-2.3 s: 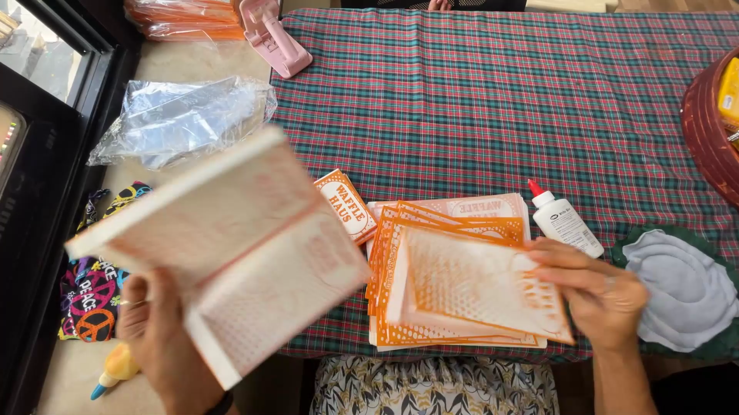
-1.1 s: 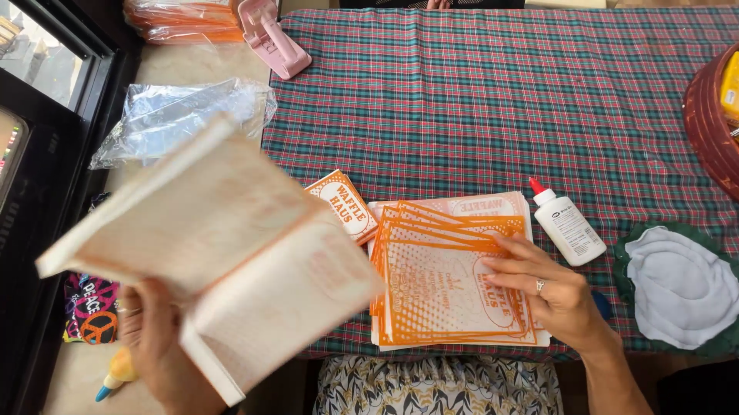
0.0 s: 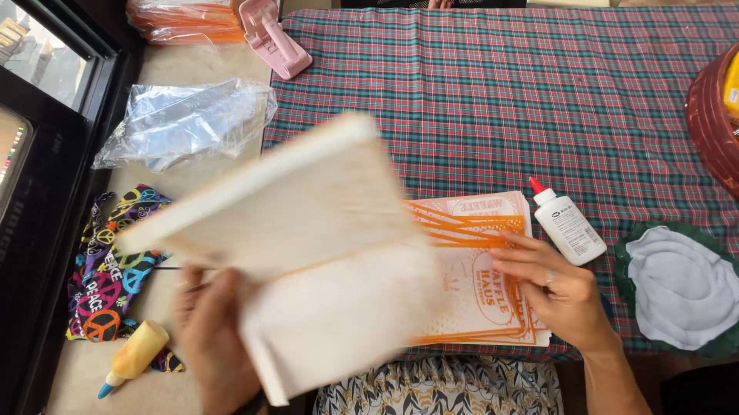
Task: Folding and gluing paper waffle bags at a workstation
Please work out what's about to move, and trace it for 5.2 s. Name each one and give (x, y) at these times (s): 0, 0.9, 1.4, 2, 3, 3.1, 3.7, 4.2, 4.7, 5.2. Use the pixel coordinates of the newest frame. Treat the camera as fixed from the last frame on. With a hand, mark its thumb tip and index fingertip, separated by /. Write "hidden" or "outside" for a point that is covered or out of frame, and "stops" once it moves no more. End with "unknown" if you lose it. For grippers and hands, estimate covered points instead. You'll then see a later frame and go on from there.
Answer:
bunch of folded orange waffle bags: (303, 263) (457, 278) (454, 272) (462, 270) hidden hidden hidden hidden hidden hidden
bunch of folded orange waffle bags: (305, 227) (305, 227) (305, 227) (305, 227) (466, 307) (471, 309) (455, 295) (389, 296) (332, 280) (438, 301)
orange and white waffle bag: hidden hidden hidden hidden hidden hidden hidden (489, 287) (464, 281) hidden
left hand: (232, 279)/(212, 259) (437, 285)/(429, 230) (427, 279)/(418, 228) (313, 281)/(297, 223) (376, 354)/(400, 280) (404, 364)/(413, 281) (373, 282)/(382, 293) (310, 267)/(315, 286) (233, 270)/(240, 282) (353, 272)/(364, 283)
right hand: (522, 270)/(494, 265) (469, 291)/(461, 236) (440, 303)/(444, 241) (443, 315)/(455, 236) (521, 252)/(515, 223) (515, 254)/(512, 228) (542, 273)/(523, 235) (544, 251)/(557, 232) (516, 266)/(493, 260) (531, 269)/(542, 248)

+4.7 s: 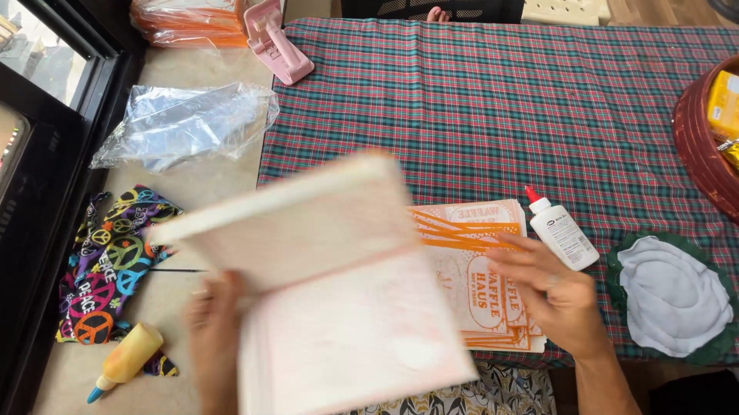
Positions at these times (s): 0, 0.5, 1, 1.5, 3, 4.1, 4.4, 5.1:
bunch of folded orange waffle bags: (329, 286) (436, 308) (271, 283) (446, 314) (229, 266) (213, 259) (298, 268) (421, 303)
orange and white waffle bag: hidden (465, 304) (450, 292) hidden hidden hidden hidden hidden
left hand: (231, 274)/(237, 286) (352, 277)/(364, 288) (177, 289)/(182, 308) (362, 286)/(374, 276) (144, 282)/(142, 259) (127, 280)/(136, 264) (205, 272)/(212, 255) (336, 273)/(345, 258)
right hand: (513, 274)/(491, 268) (528, 277)/(538, 256) (518, 280)/(500, 277) (526, 287)/(539, 255) (523, 285)/(491, 283) (519, 279)/(494, 276) (400, 337)/(390, 254) (486, 270)/(505, 253)

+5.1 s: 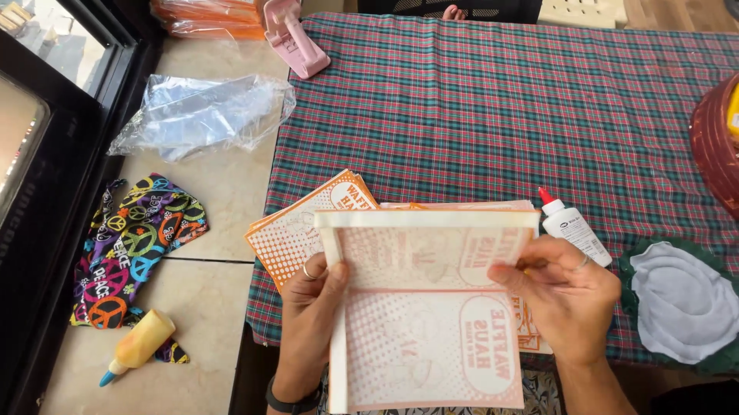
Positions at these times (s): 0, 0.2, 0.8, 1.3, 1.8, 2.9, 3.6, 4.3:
bunch of folded orange waffle bags: (427, 302) (438, 304) (298, 268) (442, 308) (293, 266) (263, 232) (511, 240) (476, 272)
orange and white waffle bag: hidden (453, 304) (461, 285) hidden hidden hidden hidden hidden
orange and white waffle bag: hidden hidden hidden (463, 306) (458, 282) hidden hidden hidden
left hand: (343, 269)/(352, 254) (345, 269)/(358, 260) (203, 266)/(204, 246) (353, 273)/(367, 266) (199, 268)/(207, 259) (202, 260)/(163, 247) (390, 219)/(428, 216) (441, 275)/(445, 251)
right hand: (494, 271)/(514, 255) (511, 269)/(522, 238) (532, 274)/(504, 273) (526, 275)/(536, 243) (523, 273)/(496, 273) (527, 283)/(514, 283) (509, 288)/(501, 276) (526, 277)/(523, 256)

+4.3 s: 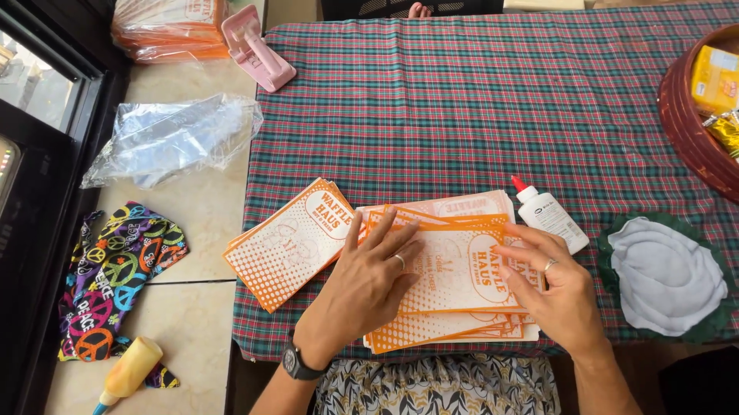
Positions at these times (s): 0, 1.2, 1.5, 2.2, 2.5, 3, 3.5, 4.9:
bunch of folded orange waffle bags: (445, 271) (432, 261) (435, 268) (435, 268) (435, 268) (435, 268) hidden hidden
bunch of folded orange waffle bags: (291, 242) (291, 242) (291, 242) (399, 289) (461, 306) (450, 322) (429, 304) (280, 291)
left hand: (416, 276)/(420, 251) (415, 317)/(413, 238) (315, 289)/(286, 234) (307, 313)/(323, 296) (375, 348)/(387, 267) (372, 299)/(383, 290) (339, 282)/(349, 298) (184, 292)/(189, 300)
right hand: (503, 269)/(498, 248) (451, 309)/(443, 252) (454, 316)/(448, 251) (570, 335)/(515, 207) (514, 253)/(513, 227) (562, 245)/(534, 278) (520, 256)/(528, 228) (505, 270)/(483, 273)

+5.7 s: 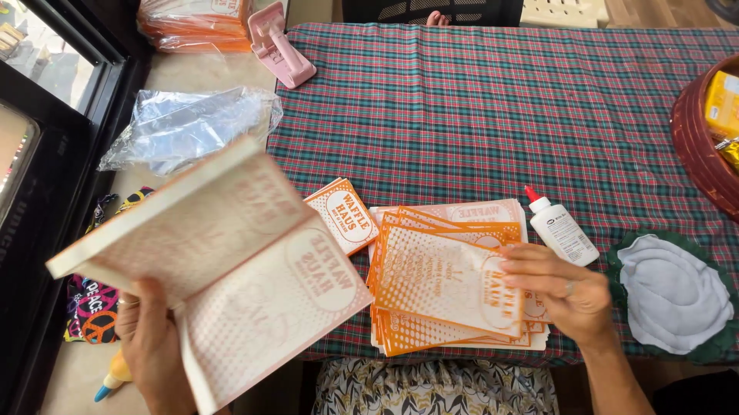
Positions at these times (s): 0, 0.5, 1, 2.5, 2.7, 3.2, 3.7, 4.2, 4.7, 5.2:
bunch of folded orange waffle bags: (225, 274) (436, 312) (219, 271) (440, 314) (434, 313) (248, 270) (437, 318) (308, 282) (373, 304) (330, 286)
orange and white waffle bag: hidden hidden hidden hidden hidden hidden hidden (485, 295) (488, 306) (477, 282)
left hand: (143, 275)/(156, 269) (352, 281)/(368, 269) (127, 287)/(123, 264) (351, 282)/(367, 278) (349, 282)/(366, 282) (170, 269)/(180, 272) (355, 287)/(369, 281) (242, 271)/(251, 257) (321, 289)/(317, 286) (261, 283)/(251, 267)
right hand: (521, 283)/(506, 282) (502, 284)/(515, 269) (505, 282)/(485, 281) (516, 287)/(528, 252) (508, 295)/(514, 257) (554, 276)/(551, 270) (510, 298)/(524, 246) (560, 273)/(569, 251) (546, 259)/(558, 265) (522, 274)/(492, 268)

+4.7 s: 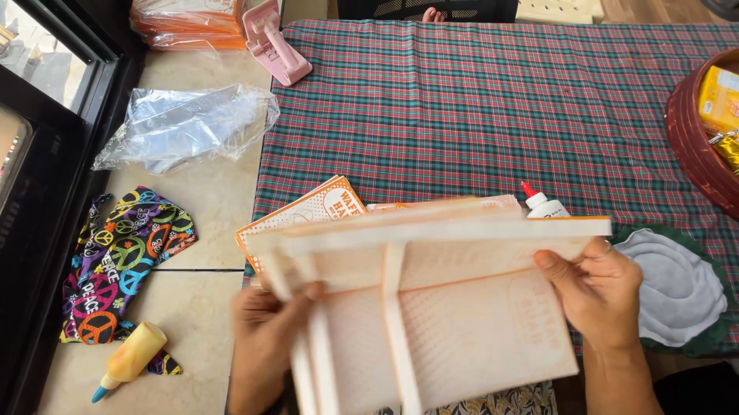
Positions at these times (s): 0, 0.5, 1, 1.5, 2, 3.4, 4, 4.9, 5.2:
bunch of folded orange waffle bags: (369, 305) (326, 287) (326, 283) (452, 271) (464, 267) (453, 274) (443, 273) (443, 273) hidden
bunch of folded orange waffle bags: hidden hidden hidden hidden (312, 230) (312, 230) (310, 233) (448, 296) (450, 299)
orange and white waffle bag: (485, 305) (474, 281) hidden hidden hidden hidden hidden hidden hidden
left hand: (317, 291)/(313, 287) (256, 286)/(246, 269) (282, 277)/(285, 266) (283, 233)/(364, 231) (417, 260)/(439, 253) (434, 293)/(425, 236) (286, 299)/(275, 243) (384, 351)/(383, 274) (371, 308)/(393, 286)
right hand: (542, 257)/(554, 264) (519, 272)/(489, 267) (579, 260)/(574, 249) (505, 282)/(496, 278) (527, 251)/(519, 257) (433, 313)/(430, 256) (435, 327)/(436, 252) (496, 241)/(495, 218) (497, 252)/(497, 229)

